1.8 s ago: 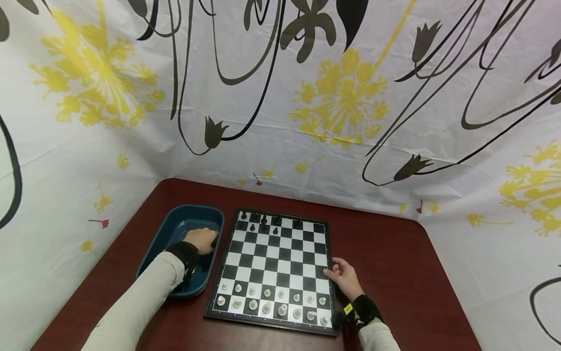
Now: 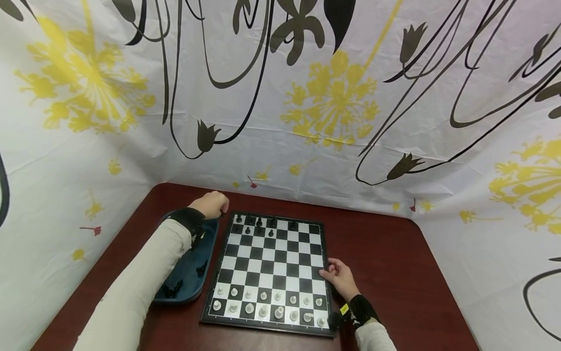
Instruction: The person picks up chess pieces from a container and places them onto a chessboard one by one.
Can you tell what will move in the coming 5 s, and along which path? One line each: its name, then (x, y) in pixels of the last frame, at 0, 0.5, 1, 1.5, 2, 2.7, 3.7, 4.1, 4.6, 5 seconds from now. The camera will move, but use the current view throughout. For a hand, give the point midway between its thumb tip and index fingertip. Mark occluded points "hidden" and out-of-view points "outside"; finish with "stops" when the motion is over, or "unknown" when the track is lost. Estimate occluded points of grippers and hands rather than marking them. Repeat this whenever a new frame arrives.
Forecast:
black pawn: (223, 212) (256, 215) (282, 223) (285, 229) (284, 232) stops
left hand: (223, 213) (256, 217) (284, 223) (287, 231) (287, 232) (274, 215) (194, 224) (181, 250) (168, 278) (165, 279)

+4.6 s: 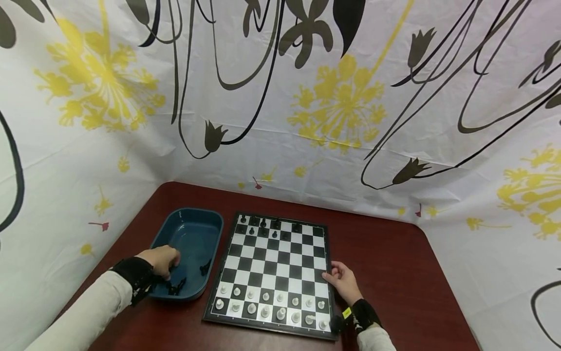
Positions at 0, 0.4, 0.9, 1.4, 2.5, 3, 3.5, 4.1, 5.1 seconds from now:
black pawn: (171, 267) (173, 269) (178, 258) (195, 225) (272, 221) (296, 233) stops
left hand: (174, 276) (171, 276) (178, 260) (199, 225) (275, 221) (301, 232) (304, 235) (295, 229) (196, 229)

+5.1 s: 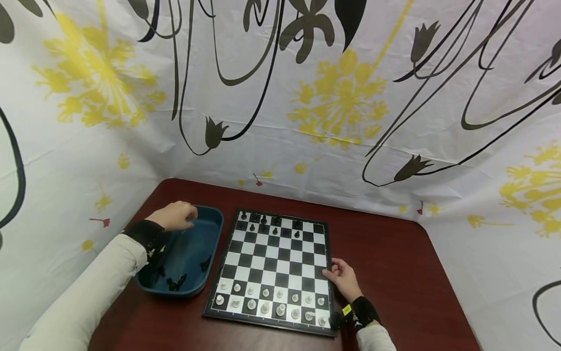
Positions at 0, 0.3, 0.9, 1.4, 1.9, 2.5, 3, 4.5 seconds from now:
black knight: (206, 263) (206, 263) (206, 263) (206, 260) (205, 259) (200, 243) (210, 218) (295, 211)
left hand: (197, 225) (202, 242) (212, 256) (208, 259) (203, 261) (207, 242) (215, 215) (301, 210)

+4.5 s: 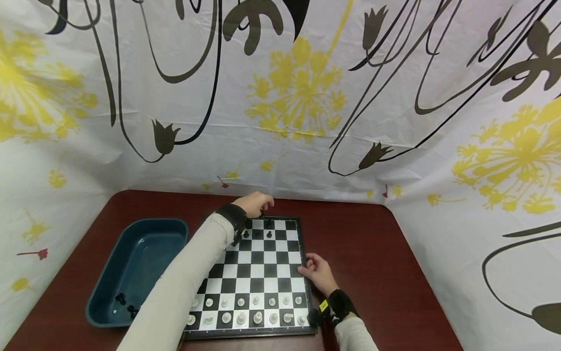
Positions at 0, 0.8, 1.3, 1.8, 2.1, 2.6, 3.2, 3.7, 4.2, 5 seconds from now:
black knight: (264, 212) (274, 210) (286, 219) (281, 225) stops
black pawn: (121, 298) (121, 298) (121, 298) (121, 298) (121, 298) (121, 298) (121, 298) hidden hidden (151, 246)
left hand: (269, 210) (281, 207) (292, 217) (280, 207) (247, 203) (191, 216) (145, 268) (126, 311) unknown

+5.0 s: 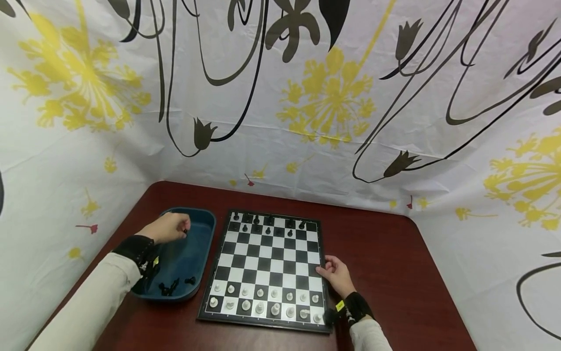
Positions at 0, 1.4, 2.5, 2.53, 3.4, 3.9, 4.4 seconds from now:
black pawn: (184, 233) (275, 218) (304, 231) (304, 231) (301, 234) stops
left hand: (187, 234) (277, 217) (308, 231) (308, 231) (301, 227) (265, 215) (221, 217)

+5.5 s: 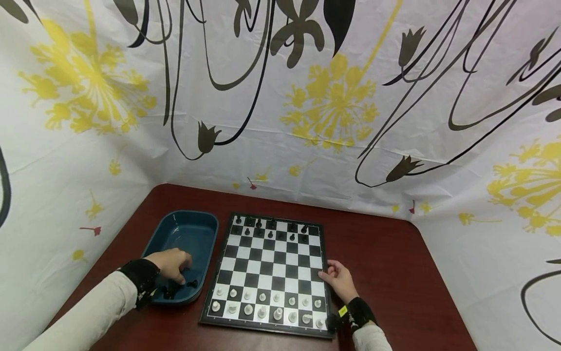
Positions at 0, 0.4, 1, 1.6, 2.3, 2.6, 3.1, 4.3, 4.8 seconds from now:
black king: (175, 289) (177, 287) (181, 273) (193, 251) (199, 243) (203, 227) (227, 208) (285, 221) (285, 223)
black rook: hidden hidden (173, 283) (198, 255) hidden hidden hidden (199, 236) (199, 236)
left hand: (188, 277) (186, 289) (187, 276) (195, 254) (202, 241) (207, 225) (231, 205) (290, 219) (289, 222)

